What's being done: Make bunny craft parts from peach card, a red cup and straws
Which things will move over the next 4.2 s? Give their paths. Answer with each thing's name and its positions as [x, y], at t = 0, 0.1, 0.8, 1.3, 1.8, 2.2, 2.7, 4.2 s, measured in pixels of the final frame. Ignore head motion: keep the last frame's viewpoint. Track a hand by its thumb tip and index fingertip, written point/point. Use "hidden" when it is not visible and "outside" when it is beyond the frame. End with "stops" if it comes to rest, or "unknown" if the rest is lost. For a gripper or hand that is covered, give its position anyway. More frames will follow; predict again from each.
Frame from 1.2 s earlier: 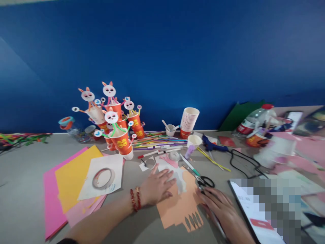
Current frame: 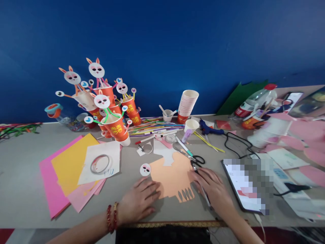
black pen: [203, 189] [203, 188] [173, 189] [173, 181] [180, 191] [176, 193] stops
left hand: [154, 208]/[161, 194] [154, 208]/[161, 194] [151, 208]/[159, 198] stops
right hand: [197, 181]/[192, 172] [197, 181]/[191, 172] [165, 188]/[164, 171] [170, 175]/[167, 164] [168, 191]/[169, 193] [165, 190]/[167, 194] [167, 189]/[168, 196] [166, 188]/[167, 195]

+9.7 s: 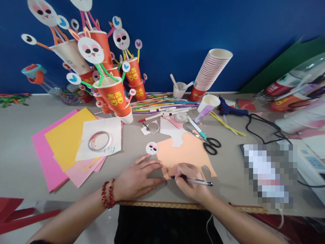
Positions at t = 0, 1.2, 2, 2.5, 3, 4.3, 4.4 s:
right hand: [179, 175]/[183, 184] [182, 169]/[183, 176] [180, 168]/[181, 176] [181, 171]/[181, 177] [182, 175]/[185, 181] [180, 168]/[183, 175] [180, 168]/[182, 174]

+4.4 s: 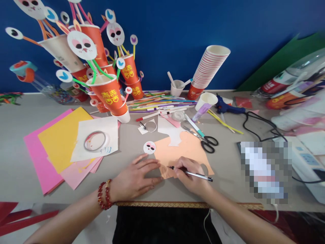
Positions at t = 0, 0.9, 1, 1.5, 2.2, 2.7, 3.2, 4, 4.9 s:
black pen: [191, 174] [190, 173] [190, 173] [192, 174] [194, 175] [195, 176] [195, 176] [193, 171] [210, 162]
right hand: [178, 168]/[180, 173] [178, 168]/[181, 174] [177, 168]/[180, 173] [179, 168]/[181, 174] [182, 170]/[183, 176] [182, 172]/[186, 179] [181, 174]/[186, 180] [179, 165]/[177, 164] [194, 156]/[192, 157]

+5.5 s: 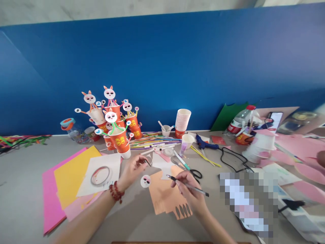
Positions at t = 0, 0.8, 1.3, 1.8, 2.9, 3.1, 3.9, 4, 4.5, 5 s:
black pen: [188, 186] [181, 190] [175, 175] [142, 161] [147, 161] stops
black pen cap: [148, 162] [158, 178] [160, 179] [134, 165] [139, 167] stops
white marker with pink-red end: hidden hidden hidden hidden [178, 200] [238, 197] [173, 206] stops
left hand: [146, 163]/[149, 161] [157, 178]/[158, 177] [155, 179]/[157, 184] [128, 170]/[130, 169] [160, 208]/[153, 207] [137, 191]/[132, 205] [147, 211]/[153, 208] stops
right hand: [178, 180]/[177, 180] [169, 182]/[165, 184] [168, 164]/[163, 179] [145, 150]/[144, 148] [159, 197]/[166, 206] [210, 185]/[214, 194] [163, 203]/[166, 208] stops

